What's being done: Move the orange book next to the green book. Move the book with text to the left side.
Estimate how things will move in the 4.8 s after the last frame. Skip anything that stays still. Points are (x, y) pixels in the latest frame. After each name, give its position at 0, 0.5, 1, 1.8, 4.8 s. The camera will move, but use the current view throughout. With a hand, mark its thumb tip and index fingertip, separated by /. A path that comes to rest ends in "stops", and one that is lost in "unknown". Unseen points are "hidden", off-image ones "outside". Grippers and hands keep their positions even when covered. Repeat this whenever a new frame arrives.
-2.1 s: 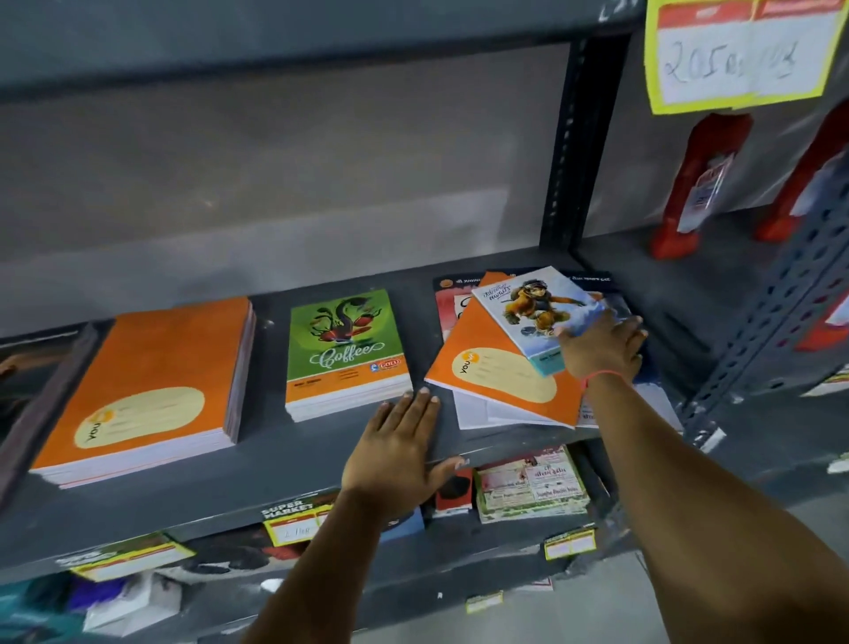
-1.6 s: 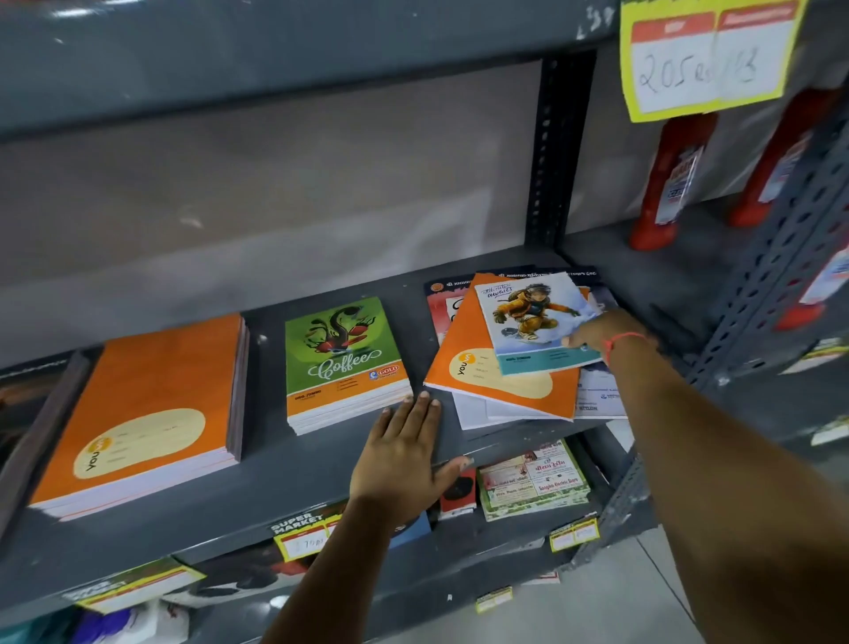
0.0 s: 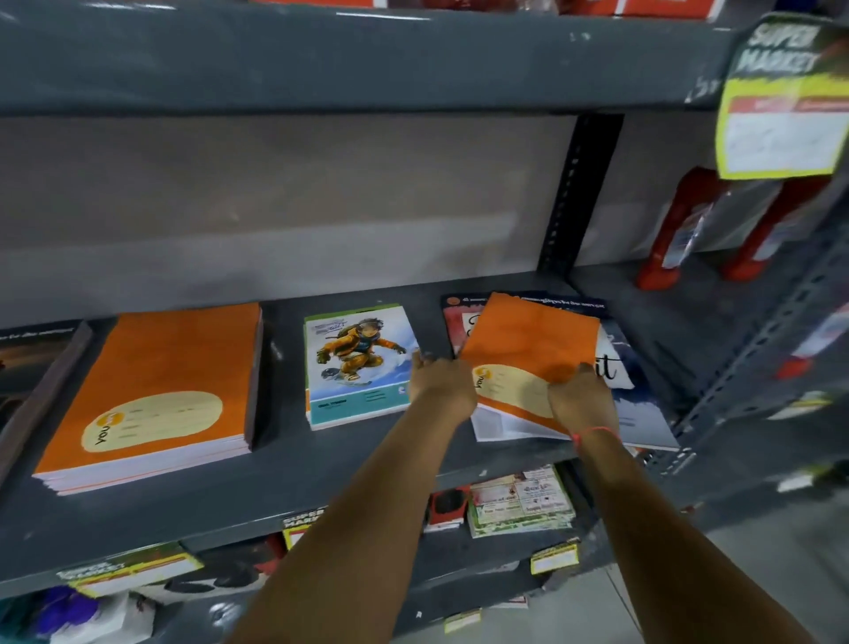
orange notebook: (528, 356) (490, 335) (446, 310) (159, 389) (154, 390)
'Present is a gift' notebook: (621, 378) (621, 378) (621, 378) (621, 378) outside

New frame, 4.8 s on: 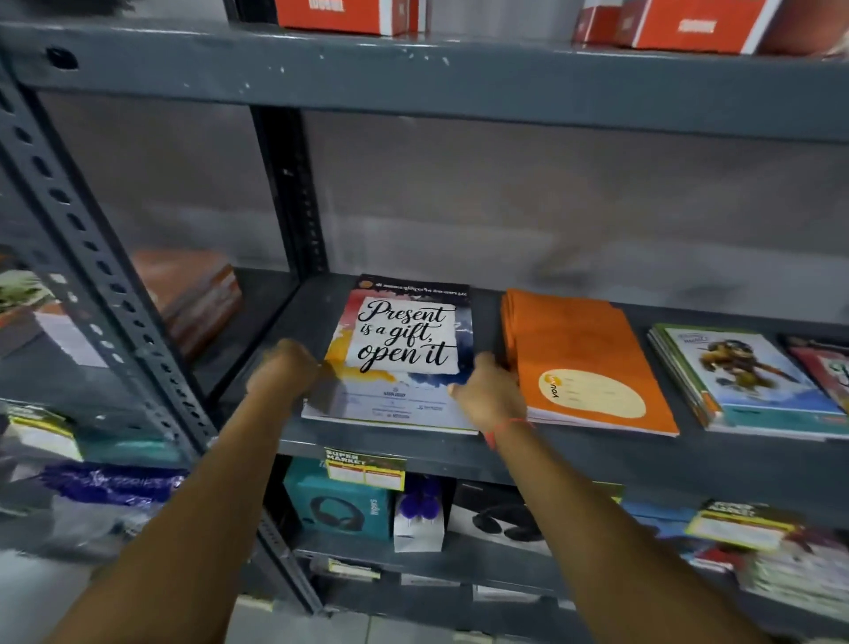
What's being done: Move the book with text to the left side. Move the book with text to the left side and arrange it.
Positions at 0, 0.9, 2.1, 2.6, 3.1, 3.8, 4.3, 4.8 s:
'Present is a gift' notebook: (401, 348) (367, 336) (367, 336) (367, 336) hidden hidden hidden hidden
'Present is a gift' notebook: (828, 369) outside outside (516, 346) (396, 354) (394, 353) (394, 351) (396, 346)
left hand: (305, 361)/(297, 362) outside outside (440, 387)/(445, 375) (332, 395)/(322, 401) (323, 389)/(315, 353) (325, 416)/(314, 373) (324, 415)/(315, 375)
right hand: (457, 382)/(474, 367) outside outside (576, 396)/(597, 386) (452, 404)/(470, 420) (456, 391)/(481, 368) (438, 434)/(471, 378) (444, 429)/(471, 382)

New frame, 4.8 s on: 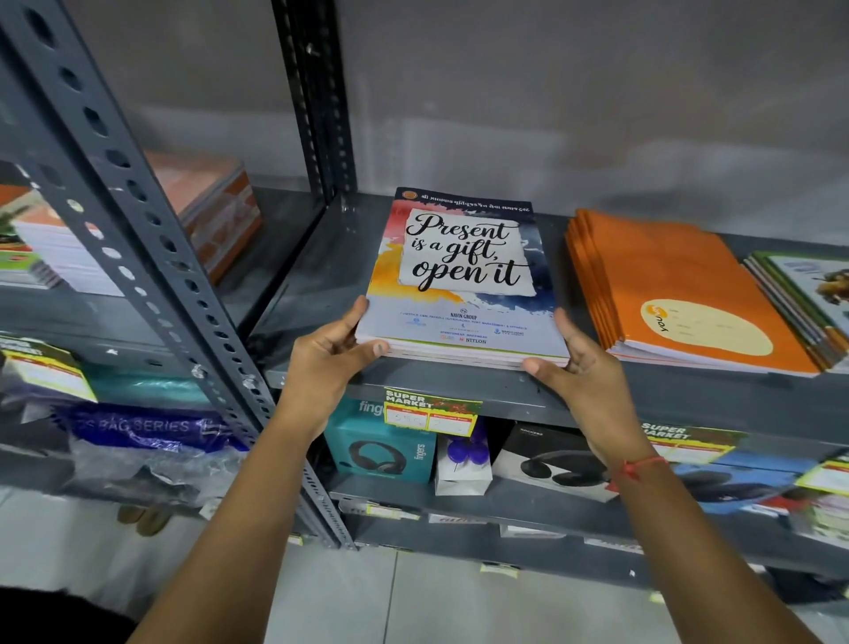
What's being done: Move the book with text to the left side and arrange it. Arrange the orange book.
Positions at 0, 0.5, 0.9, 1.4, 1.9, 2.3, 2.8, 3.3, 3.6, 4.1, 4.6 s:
'Present is a gift' notebook: (463, 270) (465, 260) (464, 259) (461, 259) (463, 260) (459, 258) (442, 259) stops
left hand: (382, 350)/(365, 304) (380, 327)/(365, 295) (377, 330)/(365, 298) (373, 332)/(364, 300) (368, 325)/(368, 300) (366, 327)/(360, 301) (650, 342)/(617, 292) (660, 343)/(612, 303) (634, 357)/(608, 313) (627, 349)/(603, 312) (629, 336)/(602, 312)
right hand: (523, 367)/(549, 314) (519, 354)/(547, 310) (529, 349)/(548, 307) (533, 347)/(550, 307) (539, 347)/(549, 306) (538, 348)/(545, 308) (785, 378)/(847, 332) (764, 366)/(776, 319) (761, 375)/(766, 323) (761, 373)/(767, 325) (764, 354)/(768, 320)

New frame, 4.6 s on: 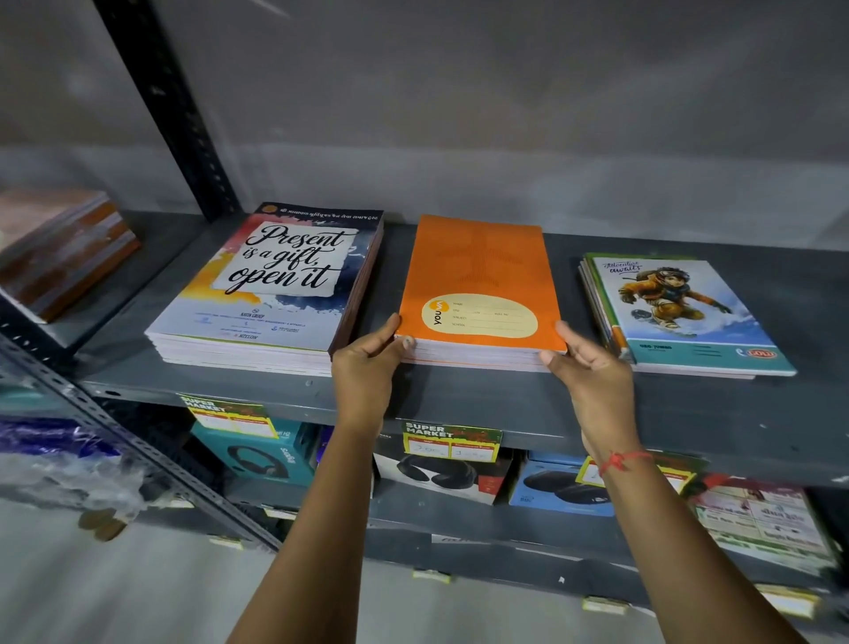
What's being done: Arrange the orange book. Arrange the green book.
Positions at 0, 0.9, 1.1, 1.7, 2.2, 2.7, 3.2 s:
small booklet with snowboarder cover: (685, 312) (685, 312) (685, 312) (644, 312) (642, 308) (639, 302) (636, 299)
left hand: (407, 340)/(393, 318) (404, 322)/(387, 296) (581, 348)/(557, 297) (640, 357)/(610, 312) (639, 363)/(614, 322) (632, 350)/(608, 321) (625, 347)/(602, 321)
right hand: (537, 354)/(553, 320) (593, 373)/(600, 333) (744, 380)/(817, 354) (715, 373)/(742, 321) (735, 378)/(740, 330) (733, 370)/(741, 329) (735, 365)/(741, 329)

